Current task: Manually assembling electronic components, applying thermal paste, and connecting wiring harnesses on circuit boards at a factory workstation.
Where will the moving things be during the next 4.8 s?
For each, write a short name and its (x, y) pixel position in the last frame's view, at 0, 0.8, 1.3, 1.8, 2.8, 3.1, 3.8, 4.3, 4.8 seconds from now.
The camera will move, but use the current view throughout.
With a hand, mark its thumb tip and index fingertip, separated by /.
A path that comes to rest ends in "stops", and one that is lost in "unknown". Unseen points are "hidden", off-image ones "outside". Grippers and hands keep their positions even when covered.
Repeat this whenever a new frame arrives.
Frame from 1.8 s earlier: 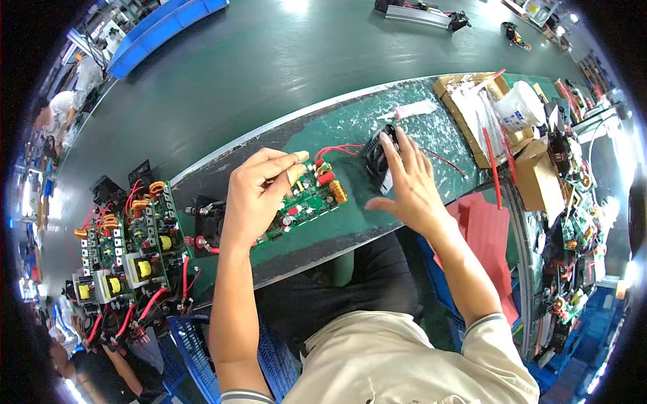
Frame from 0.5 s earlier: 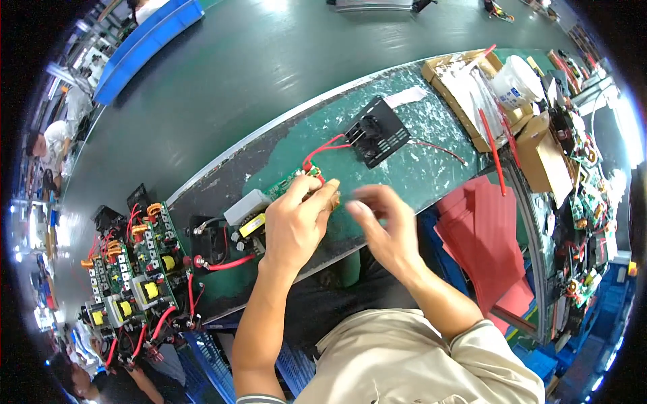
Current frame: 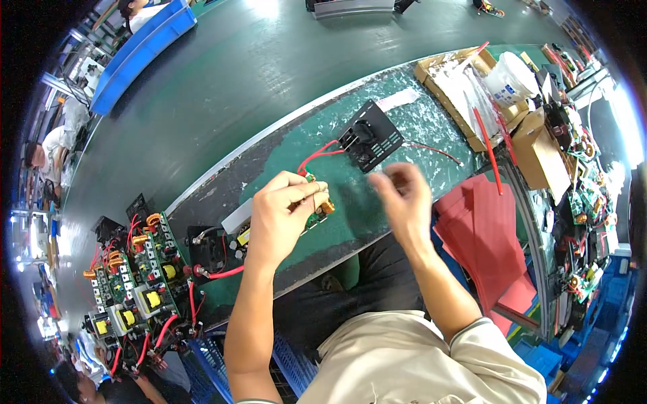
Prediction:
green circuit board assembly with red wires: (245, 230) (245, 230) (245, 230) (245, 230) (245, 230) (245, 230) (245, 230) (273, 222) (268, 216)
black vented socket panel: (371, 135) (338, 144) (331, 146) (328, 146) (322, 142) (322, 142) (310, 154) (309, 132) (309, 132)
left hand: (317, 198)/(320, 183) (313, 179)/(316, 169) (309, 181)/(313, 170) (308, 188)/(309, 172) (309, 199)/(314, 187) (298, 189)/(303, 177) (302, 183)/(304, 177) (305, 243)/(257, 195) (307, 241)/(266, 196)
right hand: (372, 178)/(383, 173) (333, 177)/(336, 169) (335, 178)/(334, 164) (331, 176)/(334, 166) (325, 174)/(327, 168) (327, 174)/(328, 165) (329, 188)/(324, 154) (328, 234)/(314, 195) (325, 235)/(304, 195)

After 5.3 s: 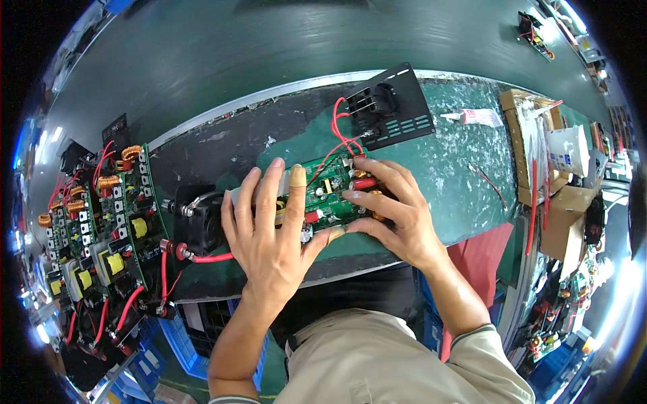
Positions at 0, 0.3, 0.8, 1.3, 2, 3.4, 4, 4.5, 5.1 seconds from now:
red-handled paste brush: (533, 204) (533, 204) (533, 204) (533, 204) (549, 189) (568, 252) (459, 307) (447, 306) (440, 304)
white and pink glue tube: (477, 117) (477, 117) (464, 107) (478, 117) stops
left hand: (334, 229)/(298, 171) (334, 232)/(291, 170) (318, 276)/(303, 256) (300, 285)/(291, 269) (274, 239)/(243, 216) (324, 242)/(293, 212) (335, 236)/(277, 187) (338, 240)/(281, 191) (339, 240)/(283, 191)
right hand: (354, 229)/(351, 194) (350, 236)/(348, 191) (477, 103)/(480, 108) (536, 202)/(540, 179) (542, 166)/(543, 160) (550, 225)/(553, 213) (414, 272)/(413, 265) (398, 263)/(395, 260) (383, 266)/(377, 262)

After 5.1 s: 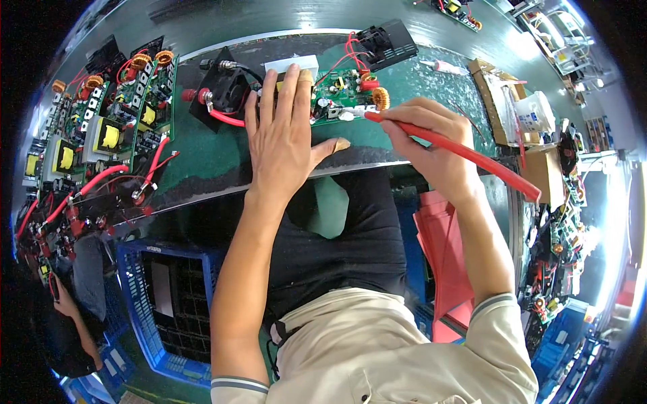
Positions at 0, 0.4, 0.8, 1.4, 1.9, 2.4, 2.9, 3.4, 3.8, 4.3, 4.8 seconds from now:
green circuit board assembly with red wires: (326, 97) (326, 97) (326, 97) (326, 97) (296, 107) outside outside stops
black vented socket panel: (386, 44) (386, 44) (386, 44) (386, 44) (386, 44) outside outside stops
red-handled paste brush: (452, 147) (446, 133) (483, 128) (472, 118) (500, 148) (510, 140) stops
green circuit board assembly with red wires: (458, 13) (458, 13) (458, 13) (458, 13) (458, 13) (458, 13) (458, 13) outside hidden outside (345, 83)
black fan panel with terminals: hidden hidden hidden hidden outside outside outside outside hidden outside (320, 18)
left hand: (343, 143)/(307, 74) (343, 143)/(308, 74) (342, 143)/(308, 75) (334, 135)/(306, 70) (228, 104)/(205, 60) outside outside outside unknown
right hand: (391, 131)/(387, 119) (404, 110)/(398, 97) (416, 124)/(415, 110) (419, 84)/(424, 70) (504, 130)/(499, 117) (449, 134)/(444, 117) (400, 129)/(401, 103) (376, 31)/(342, 31) (218, 231)/(152, 274) (468, 277)/(429, 266) (337, 30)/(341, 19)

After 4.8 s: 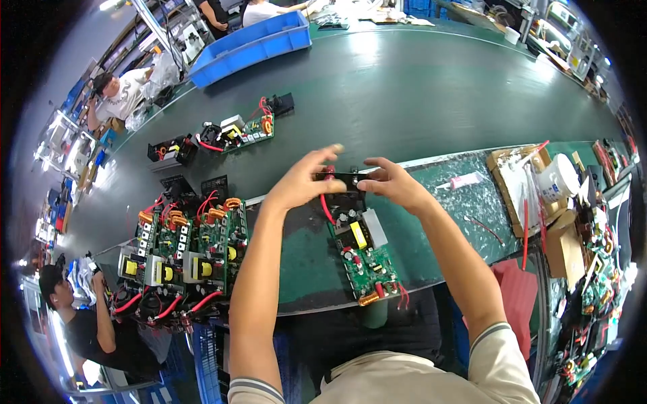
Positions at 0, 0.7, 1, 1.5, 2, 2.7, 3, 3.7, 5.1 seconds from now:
black fan panel with terminals: (344, 188) (344, 191) (345, 189) (344, 183) (344, 198) (354, 215) (340, 201) (355, 182) (356, 176)
left hand: (339, 187)/(340, 150) (322, 212)/(323, 209) (322, 204)/(317, 192) (313, 181)/(304, 167) (359, 243)/(356, 212) (365, 257)/(362, 235) (350, 235)/(346, 215) (336, 197)/(340, 185) (331, 203)/(337, 190)
right hand: (363, 179)/(367, 158) (366, 200)/(365, 188) (366, 200)/(364, 185) (374, 191)/(372, 174) (358, 163)/(349, 159) (320, 201)/(322, 208) (378, 202)/(373, 205) (364, 208)/(361, 210) (366, 212)/(366, 205)

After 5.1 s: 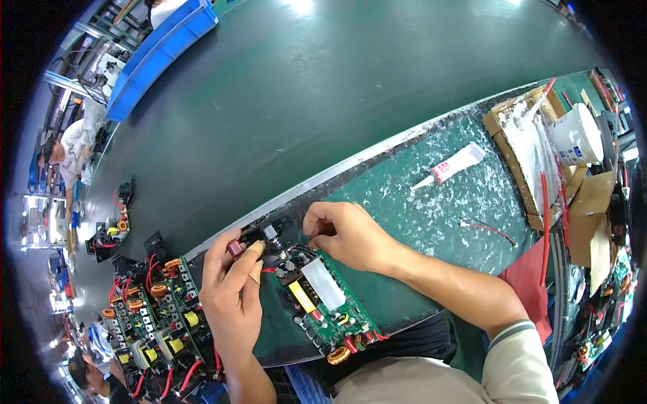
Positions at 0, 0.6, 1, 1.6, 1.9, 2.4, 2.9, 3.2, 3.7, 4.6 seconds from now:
left hand: (256, 263)/(257, 244) (257, 264)/(257, 246) (257, 266)/(257, 248) (256, 263)/(255, 248) (256, 265)/(255, 250) (258, 265)/(256, 250) (258, 268)/(255, 253) (258, 268)/(255, 256) (257, 269)/(254, 255) (254, 250)/(252, 236)
right hand: (317, 240)/(313, 232) (320, 243)/(316, 243) (320, 242)/(317, 240) (319, 243)/(317, 243) (320, 243)/(316, 242) (322, 245)/(320, 247) (320, 244)/(315, 244) (318, 250)/(317, 247) (318, 247)/(317, 246) (310, 244)/(307, 232)

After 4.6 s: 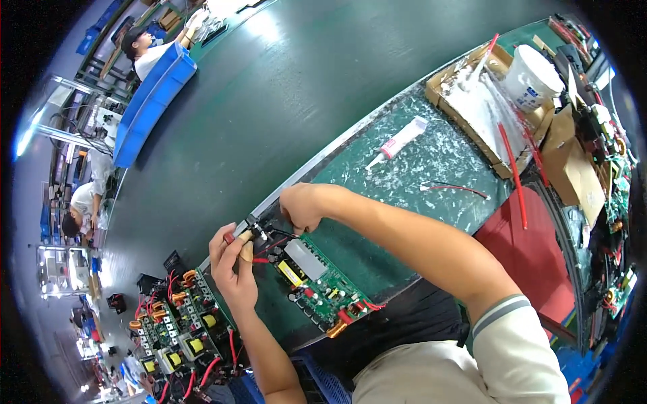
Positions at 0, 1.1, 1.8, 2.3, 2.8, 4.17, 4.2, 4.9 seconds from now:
white and pink glue tube: (401, 139) (401, 139) (400, 134) (349, 222) (341, 232) (347, 230) (347, 230) (367, 226)
left hand: (248, 244)/(245, 233) (233, 237)/(214, 215) (248, 242)/(226, 223) (257, 250)/(235, 230) (260, 255)/(235, 237) (261, 254)/(235, 236) (261, 254)/(235, 236) (232, 239)/(210, 218)
right hand: (301, 239)/(297, 230) (384, 102)/(400, 88) (416, 107)/(403, 117) (363, 208)/(349, 207) (355, 218)/(341, 220) (363, 216)/(350, 215) (363, 216)/(350, 215) (390, 214)/(367, 210)

